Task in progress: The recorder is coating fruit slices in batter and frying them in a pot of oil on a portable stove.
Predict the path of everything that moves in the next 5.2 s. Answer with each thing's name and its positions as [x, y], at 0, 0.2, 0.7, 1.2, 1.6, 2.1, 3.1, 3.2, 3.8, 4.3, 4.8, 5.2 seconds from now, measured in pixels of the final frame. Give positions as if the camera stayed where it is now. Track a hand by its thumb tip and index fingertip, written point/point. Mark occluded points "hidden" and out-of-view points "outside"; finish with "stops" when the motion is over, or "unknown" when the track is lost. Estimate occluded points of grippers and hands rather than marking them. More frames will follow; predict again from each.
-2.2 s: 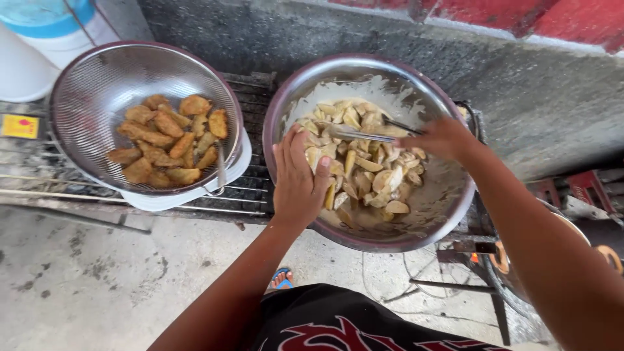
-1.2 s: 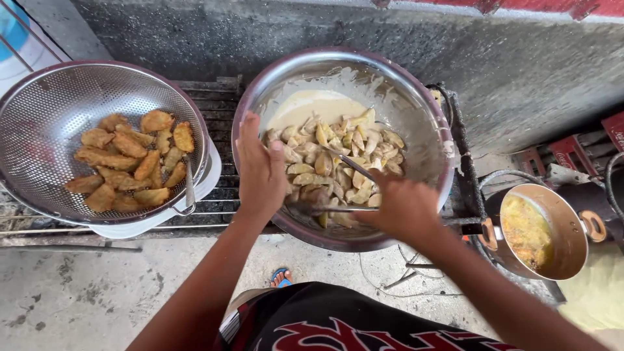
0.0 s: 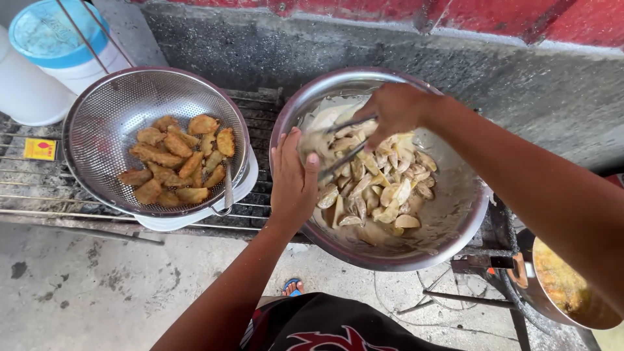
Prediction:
metal tongs: [343, 142] [358, 188] [455, 162] [397, 164] [385, 190] [421, 214] [390, 211] [383, 205] [407, 196] [393, 182] [388, 168] [364, 159]
pile of batter-coated fruit slices: [375, 180] [369, 176] [368, 182] [365, 181] [362, 179] [364, 183] [366, 174] [363, 174] stops
right hand: [367, 152]/[356, 117] [386, 200]/[357, 173] [481, 175]/[507, 161] [423, 181]/[431, 194] [404, 209]/[409, 180] [438, 250]/[445, 197] [397, 245]/[422, 197] [389, 235]/[420, 206] [432, 223]/[447, 205] [412, 190]/[416, 181] [402, 183]/[412, 173] [377, 176]/[385, 174]

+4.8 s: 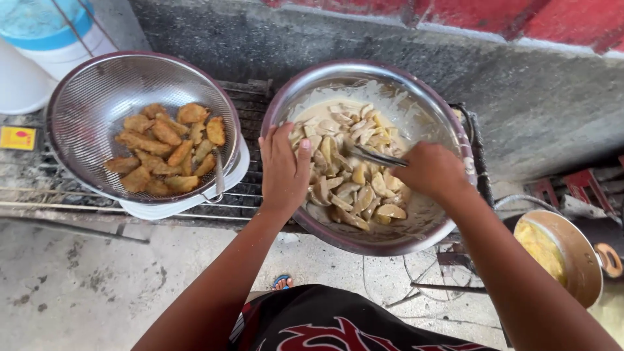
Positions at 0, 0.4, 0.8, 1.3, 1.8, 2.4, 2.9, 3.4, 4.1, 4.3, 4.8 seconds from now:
metal tongs: [375, 156] [351, 148] [372, 187] [416, 198] [434, 143] [395, 175] [377, 106] [371, 152] [436, 147] [492, 145] [474, 182]
right hand: [389, 170]/[398, 160] [364, 164]/[373, 162] [400, 191]/[392, 180] [443, 212]/[436, 202] [457, 162]/[461, 147] [425, 186]/[428, 179] [391, 119]/[398, 112] [401, 156]/[386, 141] [443, 175]/[448, 146] [486, 189]/[519, 151] [480, 215]/[500, 187]

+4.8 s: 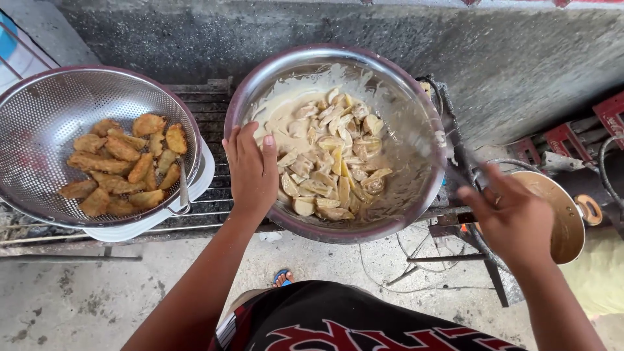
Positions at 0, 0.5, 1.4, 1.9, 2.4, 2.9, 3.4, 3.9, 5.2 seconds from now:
metal tongs: [450, 161] [453, 190] [488, 166] [559, 194] outside [548, 223] [523, 205] [515, 208] [540, 218]
left hand: [270, 138]/[258, 124] [277, 139]/[263, 124] [545, 207]/[490, 225] [581, 212]/[559, 236] [449, 185]/[441, 179] [393, 180]/[349, 160] [385, 183]/[348, 166] stops
right hand: [460, 193]/[476, 162] [480, 198]/[478, 173] [478, 227]/[484, 182] [567, 254]/[547, 219] outside [561, 240]/[566, 257] [531, 216]/[542, 228] [521, 219]/[529, 229] [556, 231]/[573, 218]

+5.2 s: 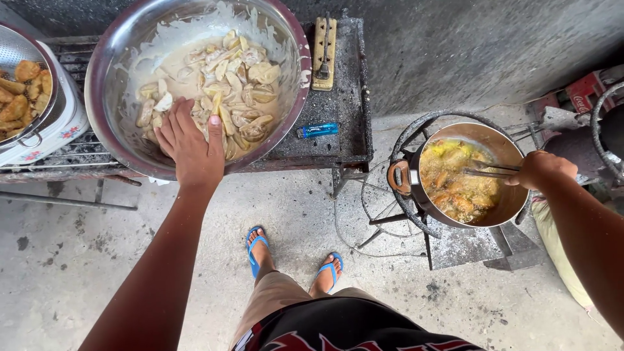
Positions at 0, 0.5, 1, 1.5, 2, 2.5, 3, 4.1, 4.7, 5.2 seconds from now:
metal tongs: [490, 171] [511, 160] [494, 182] [495, 172] [469, 163] [475, 162] [497, 190] [505, 178] [497, 193] [474, 179]
right hand: [503, 184]/[529, 170] [525, 177]/[552, 185] [500, 199]/[523, 214] [505, 192]/[522, 200] [475, 185]/[503, 197] [484, 182]/[501, 193] [504, 208]/[528, 215] [509, 195]/[535, 205] [506, 206]/[539, 213] [483, 195]/[513, 198]

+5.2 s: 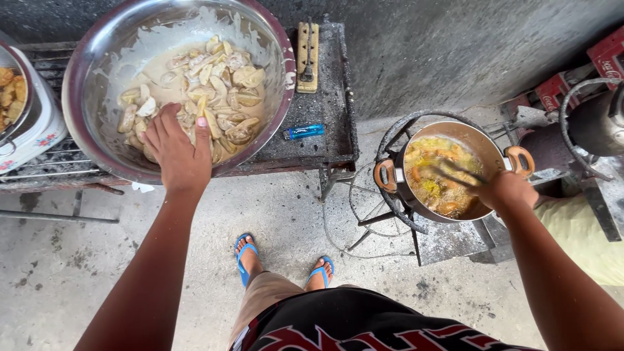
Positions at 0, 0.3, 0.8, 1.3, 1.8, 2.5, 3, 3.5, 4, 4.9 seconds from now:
metal tongs: [458, 175] [451, 181] [477, 185] [456, 179] [502, 180] [539, 180] [506, 193] [421, 72] outside outside
golden fried fruit slice: hidden hidden hidden hidden [483, 150] [532, 134] [498, 155] [401, 20] outside hidden
left hand: [204, 120]/[179, 105] [205, 120]/[180, 106] [206, 119]/[181, 106] [206, 119]/[182, 107] [208, 119]/[185, 106] [208, 118]/[190, 108] [208, 120]/[192, 113] [216, 128]/[211, 128] [207, 137]/[226, 142] [207, 126]/[218, 148]
right hand: [467, 190]/[496, 192] [456, 196]/[479, 201] [485, 203]/[512, 208] [464, 192]/[486, 192] [508, 206]/[524, 202] [530, 208]/[555, 206] [503, 221]/[527, 221] [422, 108]/[443, 118] [33, 77]/[51, 64] [146, 0]/outside

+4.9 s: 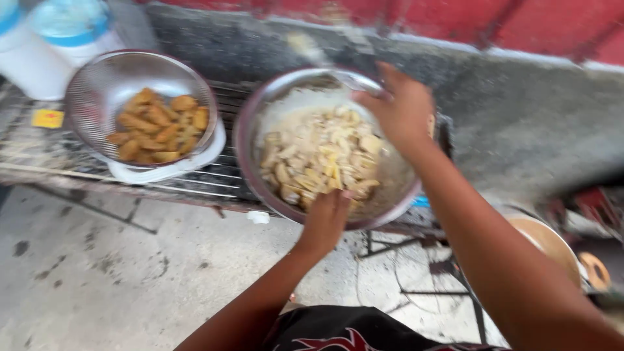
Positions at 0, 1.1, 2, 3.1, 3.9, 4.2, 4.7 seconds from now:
metal tongs: [346, 66] [525, 293] [611, 299] [348, 112] [324, 38] [594, 204] [540, 310]
golden fried fruit slice: hidden hidden [591, 249] [294, 85] hidden hidden hidden
left hand: [352, 194]/[345, 211] [391, 190]/[376, 178] [394, 190]/[376, 178] [359, 222]/[354, 210] [351, 209]/[346, 191] [398, 206]/[393, 191] [428, 198]/[414, 176]
right hand: [352, 97]/[381, 62] [537, 311]/[548, 303] [613, 330]/outside [358, 135]/[372, 111] [333, 76]/[358, 37] [583, 234]/[610, 247] [551, 332]/[579, 339]

